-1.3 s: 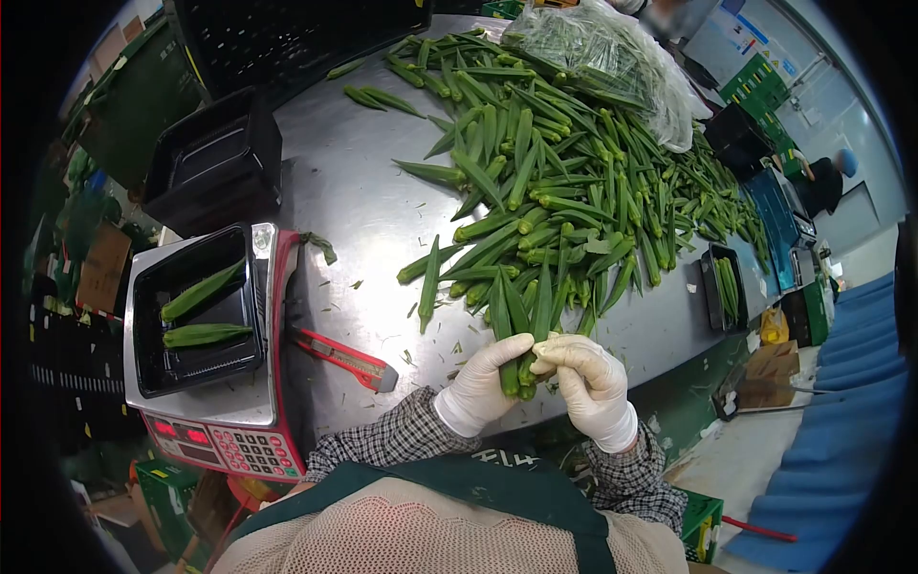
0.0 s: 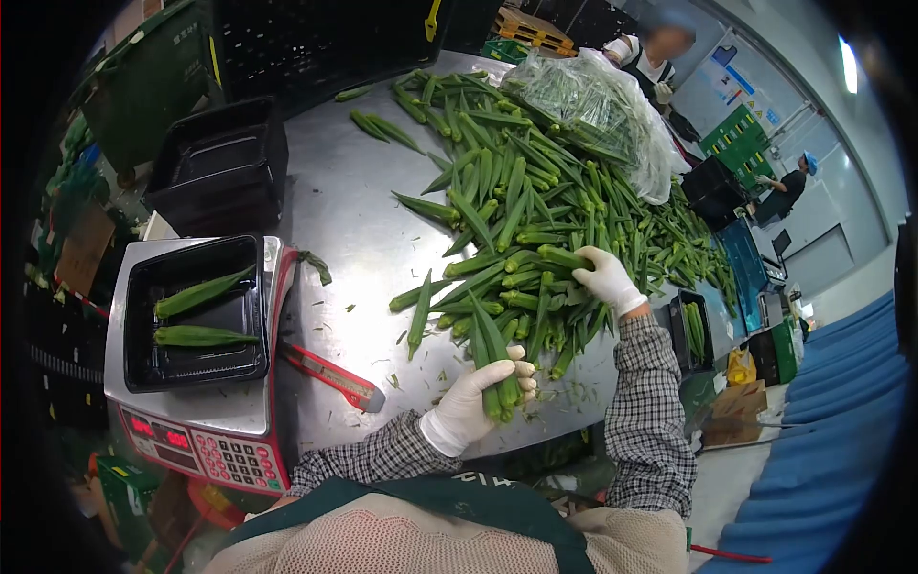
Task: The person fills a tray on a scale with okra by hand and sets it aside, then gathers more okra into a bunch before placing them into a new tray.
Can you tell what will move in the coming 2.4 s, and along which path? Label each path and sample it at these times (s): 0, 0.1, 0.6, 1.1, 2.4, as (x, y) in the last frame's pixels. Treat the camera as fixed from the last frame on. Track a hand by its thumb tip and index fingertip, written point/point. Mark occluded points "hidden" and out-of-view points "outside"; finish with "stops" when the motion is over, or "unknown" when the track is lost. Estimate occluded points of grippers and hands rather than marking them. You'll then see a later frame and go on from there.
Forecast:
green okra pod: (564, 258) (583, 253) (525, 347) (507, 338) (510, 357)
left hand: (507, 364)/(519, 352) (505, 362)/(517, 350) (508, 376)/(536, 360) (501, 366)/(518, 341) (505, 363)/(520, 348)
right hand: (577, 273)/(576, 257) (592, 273)/(587, 255) (572, 309)/(556, 277) (522, 348)/(515, 324) (501, 276)/(502, 283)

